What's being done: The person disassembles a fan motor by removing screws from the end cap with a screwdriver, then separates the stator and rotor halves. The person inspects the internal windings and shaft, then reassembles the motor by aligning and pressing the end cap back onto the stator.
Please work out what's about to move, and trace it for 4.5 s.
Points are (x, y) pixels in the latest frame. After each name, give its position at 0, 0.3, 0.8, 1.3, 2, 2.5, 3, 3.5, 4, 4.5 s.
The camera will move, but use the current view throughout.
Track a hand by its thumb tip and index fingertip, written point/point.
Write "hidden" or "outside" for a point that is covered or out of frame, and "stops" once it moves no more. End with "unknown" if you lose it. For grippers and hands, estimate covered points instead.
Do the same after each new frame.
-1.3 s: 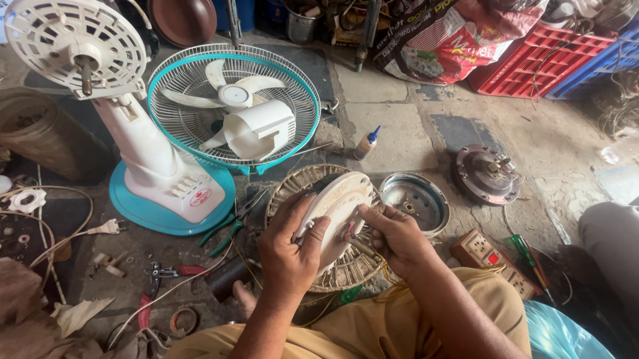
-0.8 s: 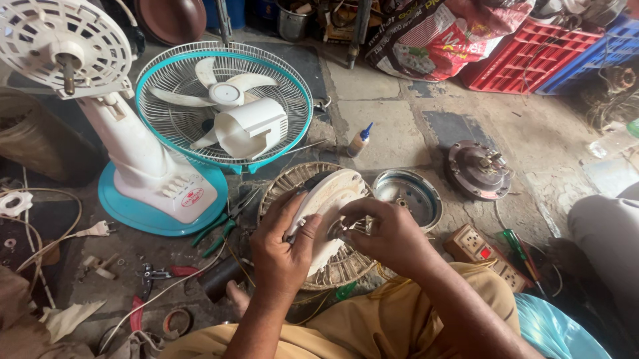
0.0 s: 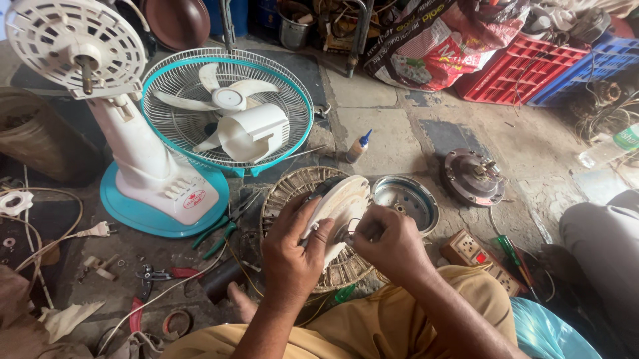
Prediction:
left hand: (330, 218)/(318, 197) (330, 219)/(318, 198) (329, 218)/(318, 198) (331, 220)/(320, 198) (326, 218)/(315, 198) (320, 218)/(308, 198) (326, 220)/(316, 199) (327, 219)/(318, 197) (317, 216)/(306, 196) (316, 218)/(306, 198)
right hand: (355, 238)/(364, 232) (360, 247)/(352, 225) (368, 243)/(356, 224) (354, 232)/(357, 210) (364, 242)/(362, 217) (365, 241)/(363, 210) (365, 248)/(348, 216) (364, 256)/(344, 236) (373, 258)/(362, 238) (362, 276)/(357, 262)

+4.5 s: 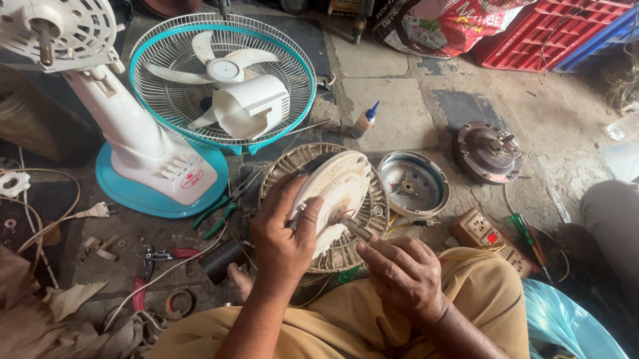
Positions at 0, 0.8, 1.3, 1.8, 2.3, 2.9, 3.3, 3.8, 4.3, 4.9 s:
white round fan motor with shaft: (333, 197) (328, 196) (330, 198) (338, 198) (340, 196) (337, 197) (333, 194) (314, 207) (321, 215) (320, 215)
left hand: (316, 198)/(305, 176) (311, 195)/(301, 175) (312, 195)/(301, 175) (324, 200)/(313, 178) (328, 200)/(316, 177) (322, 198)/(311, 178) (319, 200)/(310, 174) (269, 184)/(272, 169) (284, 190)/(282, 176) (275, 195)/(262, 185)
right hand: (366, 257)/(360, 243) (381, 244)/(371, 222) (358, 215)/(351, 210) (357, 220)/(357, 223) (369, 238)/(371, 233) (379, 249)/(379, 241) (390, 178)/(383, 172) (362, 168)/(353, 172) (367, 182)/(357, 182) (361, 182)/(357, 181)

